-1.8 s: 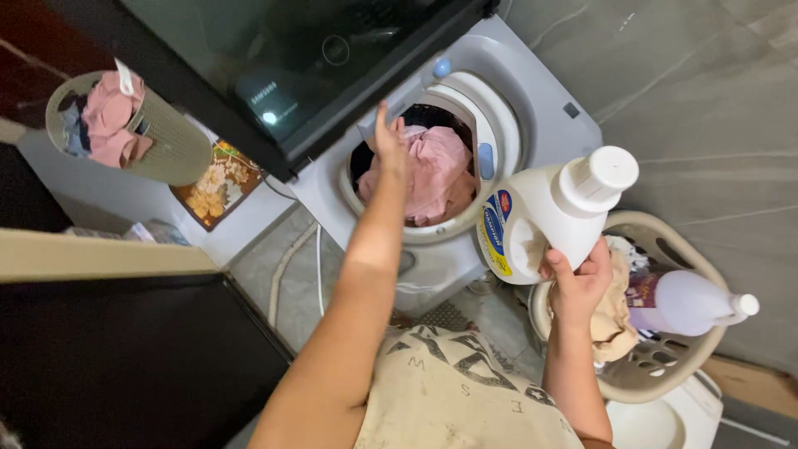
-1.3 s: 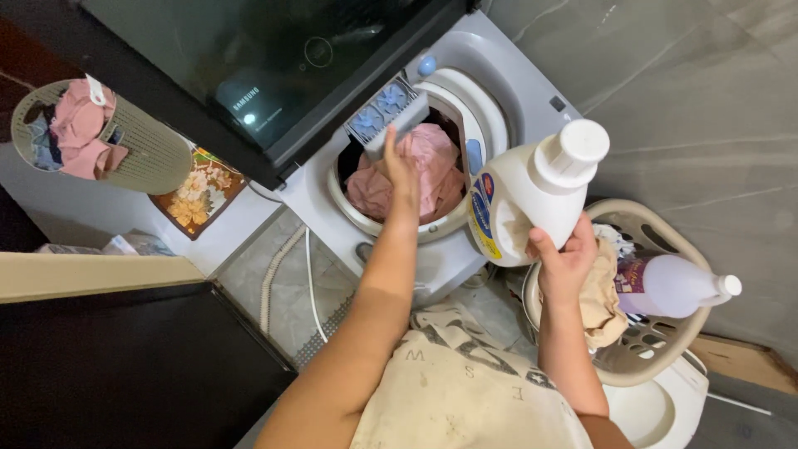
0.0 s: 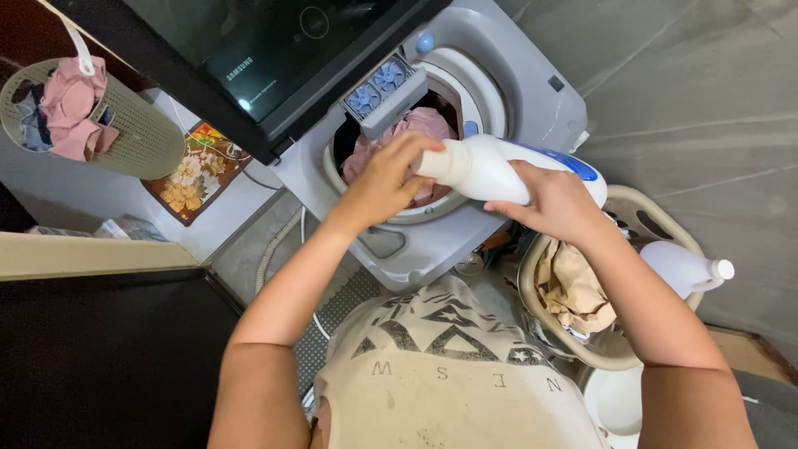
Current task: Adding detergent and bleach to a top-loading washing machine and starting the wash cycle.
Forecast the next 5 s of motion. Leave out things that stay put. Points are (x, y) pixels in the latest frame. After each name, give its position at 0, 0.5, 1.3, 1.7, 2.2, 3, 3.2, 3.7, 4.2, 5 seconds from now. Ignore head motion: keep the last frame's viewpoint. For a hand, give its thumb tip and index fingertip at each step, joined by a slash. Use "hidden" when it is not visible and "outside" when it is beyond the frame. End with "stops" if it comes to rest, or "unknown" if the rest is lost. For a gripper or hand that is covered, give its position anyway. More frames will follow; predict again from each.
white detergent bottle: (524, 176) (536, 139) (517, 81) (513, 71) (513, 70) (509, 67) (507, 68) (511, 72) (502, 85) (469, 87)
large white detergent cap: (436, 162) (365, 180) (391, 205) (391, 207) (392, 206) (396, 207) (396, 208) (396, 208) (395, 207) (339, 170)
left hand: (427, 180)/(440, 148) (357, 182)/(351, 182) (394, 224)/(373, 207) (395, 225)/(373, 208) (397, 223)/(374, 207) (401, 226)/(377, 209) (401, 226)/(378, 211) (402, 226)/(379, 210) (401, 225)/(378, 209) (331, 193)/(319, 171)
right hand: (489, 210)/(501, 169) (495, 168)/(513, 132) (462, 104)/(481, 72) (456, 100)/(474, 67) (458, 101)/(471, 67) (455, 100)/(469, 72) (455, 101)/(468, 74) (455, 103)/(470, 75) (454, 104)/(475, 78) (458, 89)/(462, 76)

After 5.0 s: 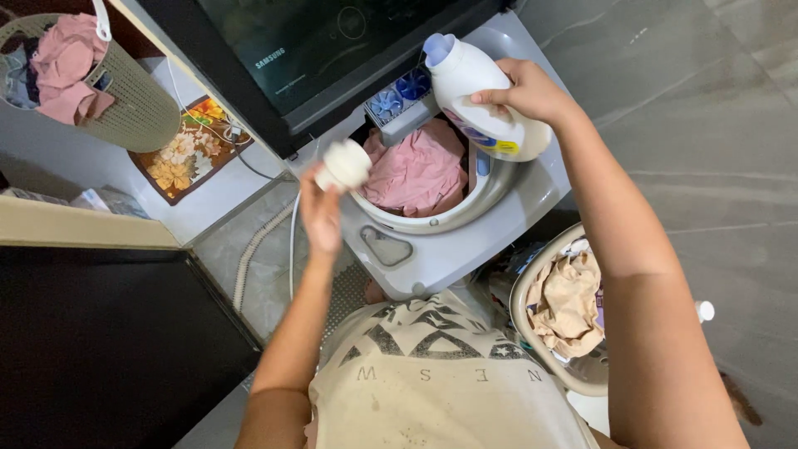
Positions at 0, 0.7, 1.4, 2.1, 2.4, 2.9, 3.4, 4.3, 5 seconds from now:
white detergent bottle: (484, 100) (470, 117) (524, 126) (560, 185) (547, 163) (478, 181) (606, 247) (612, 220) (649, 231)
large white detergent cap: (343, 166) (411, 106) (529, 75) (588, 147) (588, 165) (520, 191) (689, 247) (680, 193) (727, 218)
translucent jug of purple bleach: (598, 311) (598, 311) (598, 311) (598, 311) (598, 311) (598, 311) (598, 311) (626, 270) (708, 316)
small white jug cap: (704, 311) (704, 311) (704, 311) (704, 311) (704, 311) (704, 311) (704, 311) (642, 283) (740, 323)
grey and blue detergent drawer: (403, 102) (403, 102) (403, 102) (403, 102) (390, 74) (388, 68) (387, 20) stops
left hand: (333, 188)/(322, 165) (405, 132)/(394, 91) (480, 129)/(503, 70) (521, 200)/(564, 172) (410, 110)/(416, 103) (401, 65)/(411, 81) (610, 233)/(610, 219) (609, 232)/(608, 191) (617, 251)/(634, 237)
right hand: (473, 101)/(478, 87) (439, 165)/(454, 126) (483, 171)/(519, 133) (517, 229)/(545, 213) (522, 210)/(548, 193) (469, 233)/(486, 214) (565, 260)/(591, 262) (618, 292)/(645, 283) (677, 327)/(681, 314)

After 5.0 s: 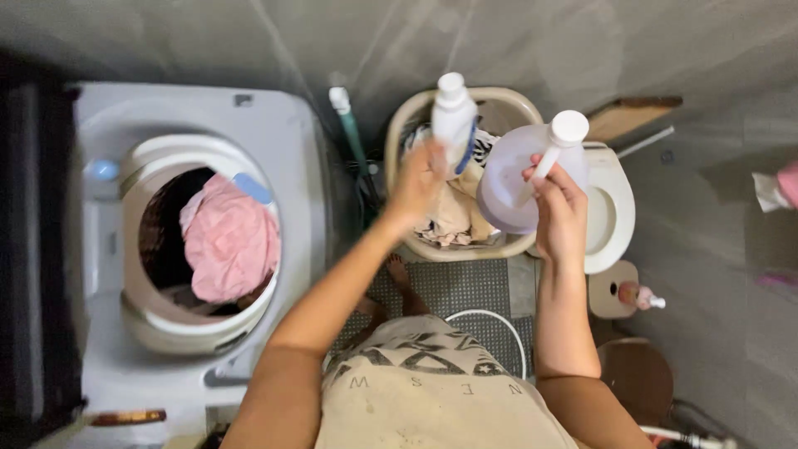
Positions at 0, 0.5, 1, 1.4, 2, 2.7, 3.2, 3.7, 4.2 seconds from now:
translucent jug of purple bleach: (529, 178) (155, 290) outside outside (99, 431) (98, 345) (116, 317) (128, 299) (160, 269)
small white jug cap: (570, 127) (6, 298) outside outside outside outside outside outside (186, 164)
blue bleach compartment flap: (253, 188) (255, 176) (257, 167) (248, 174) (223, 193) stops
left hand: (446, 171)/(443, 147) (203, 295)/(204, 287) outside outside (66, 445)/(41, 446) (98, 315)/(64, 303) (131, 276)/(102, 260) (144, 258)/(124, 242) (184, 226)/(176, 211)
right hand: (536, 184)/(532, 165) (233, 300)/(181, 263) (271, 193)/(268, 182) (257, 191)/(260, 187) (96, 226)/(103, 225) (81, 318)/(26, 293) (122, 268)/(71, 256) (133, 223)/(77, 218) (236, 169)/(235, 142)

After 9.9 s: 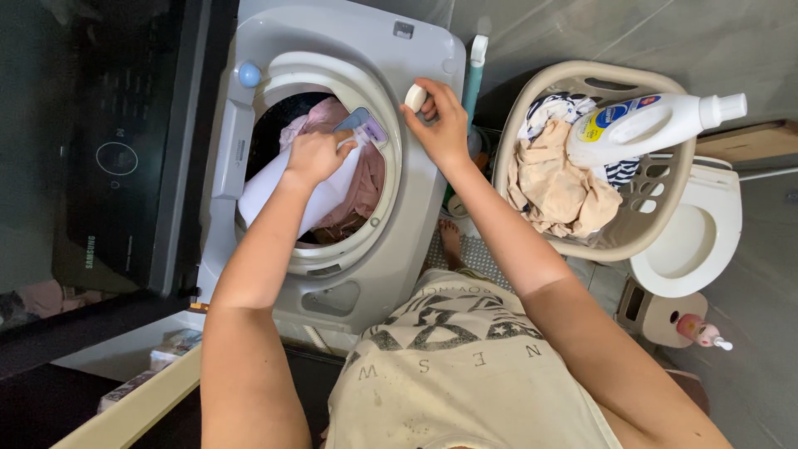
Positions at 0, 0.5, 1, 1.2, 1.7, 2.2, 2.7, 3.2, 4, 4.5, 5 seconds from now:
translucent jug of purple bleach: (297, 186) (296, 186) (297, 185) (298, 184) (297, 184) (297, 184) (296, 183) (296, 183) (319, 179) (319, 185) (310, 187)
left hand: (354, 142)/(350, 134) (353, 144)/(350, 134) (353, 145)/(352, 136) (354, 146)/(351, 137) (354, 145)/(350, 136) (352, 142)/(350, 133) (353, 142)/(349, 133) (353, 141)/(350, 132) (327, 142)/(321, 124) (340, 146)/(334, 130) (354, 148)/(349, 137)

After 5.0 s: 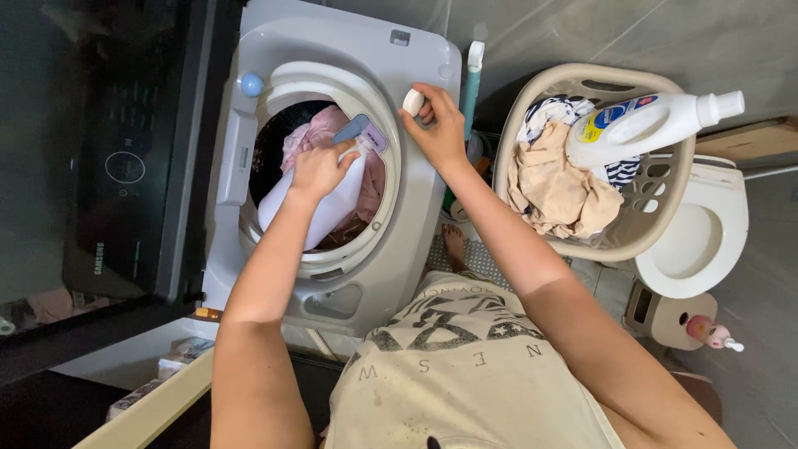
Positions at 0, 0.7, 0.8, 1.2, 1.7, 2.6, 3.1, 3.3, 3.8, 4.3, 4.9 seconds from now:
translucent jug of purple bleach: (314, 193) (309, 192) (309, 192) (307, 193) (309, 191) (327, 214) (369, 232) (425, 236) (602, 235) (594, 118) (560, 83)
small white jug cap: (413, 102) (411, 103) (412, 101) (410, 102) (412, 102) (347, 153) (427, 189) (506, 192) (694, 192) (652, 42) (603, 36)
left hand: (356, 155)/(352, 144) (358, 153)/(355, 144) (360, 153)/(356, 144) (361, 155)/(357, 146) (356, 145)/(352, 134) (326, 174)/(318, 150) (379, 194)/(373, 163) (449, 208)/(456, 175) (632, 196)/(649, 170) (626, 72)/(628, 44) (584, 58)/(590, 26)
right hand: (403, 112)/(415, 86) (401, 112)/(414, 84) (401, 111)/(414, 84) (399, 112)/(413, 85) (400, 112)/(414, 85) (367, 167)/(319, 149) (439, 230)/(426, 163) (502, 224)/(482, 201) (675, 216)/(689, 169) (606, 166)/(623, 138) (531, 226)/(544, 204)

